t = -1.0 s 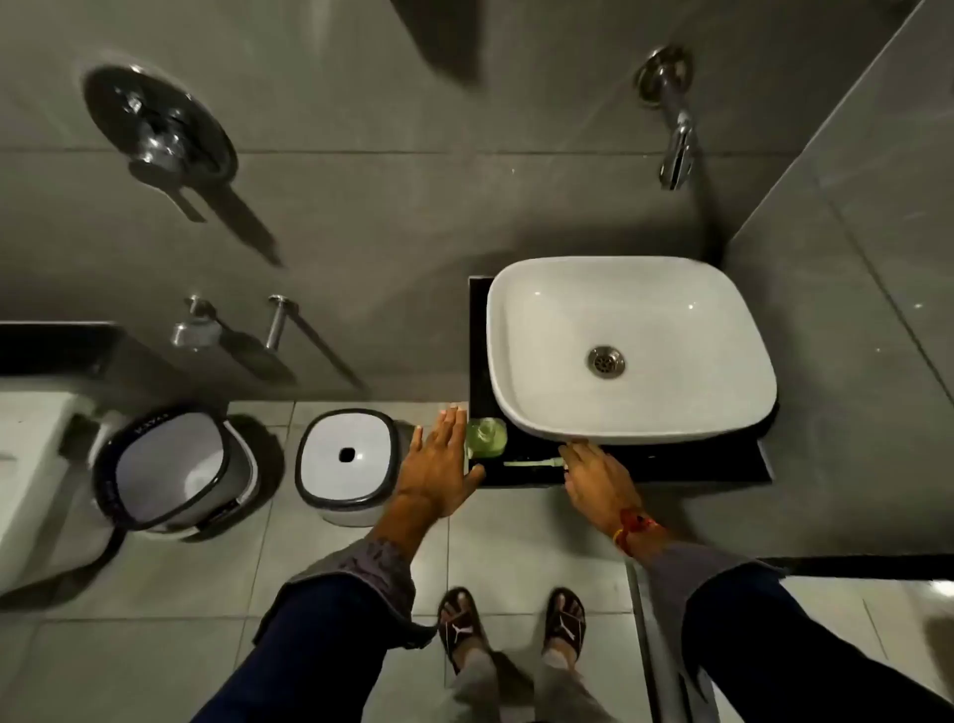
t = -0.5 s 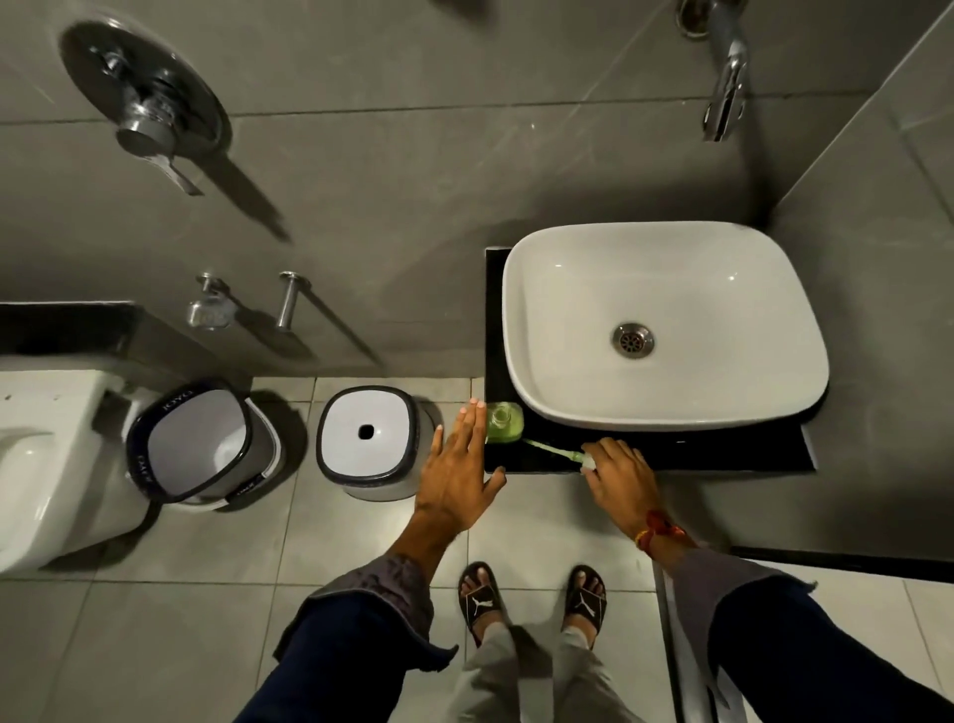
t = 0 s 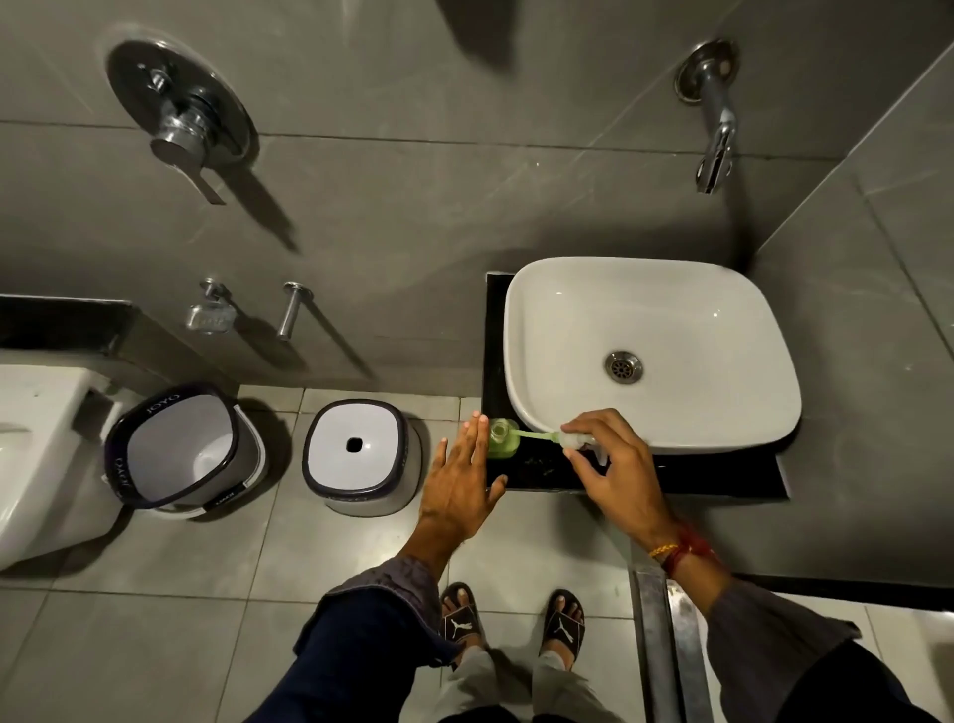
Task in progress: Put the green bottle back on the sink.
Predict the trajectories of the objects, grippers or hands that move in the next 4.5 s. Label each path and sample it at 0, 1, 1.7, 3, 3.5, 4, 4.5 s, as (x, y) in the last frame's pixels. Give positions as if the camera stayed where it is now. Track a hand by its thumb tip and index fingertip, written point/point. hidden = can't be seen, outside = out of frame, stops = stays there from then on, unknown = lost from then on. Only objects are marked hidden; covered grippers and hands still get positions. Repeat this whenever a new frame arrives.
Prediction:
white pump dispenser top with tube: (566, 438) (499, 429) (494, 431) (502, 417) stops
right hand: (571, 451)/(567, 431) (486, 435)/(497, 409) (485, 437)/(490, 414) (484, 417)/(505, 422) (486, 422)/(509, 428) (514, 440)/(520, 419) (511, 459)/(515, 439)

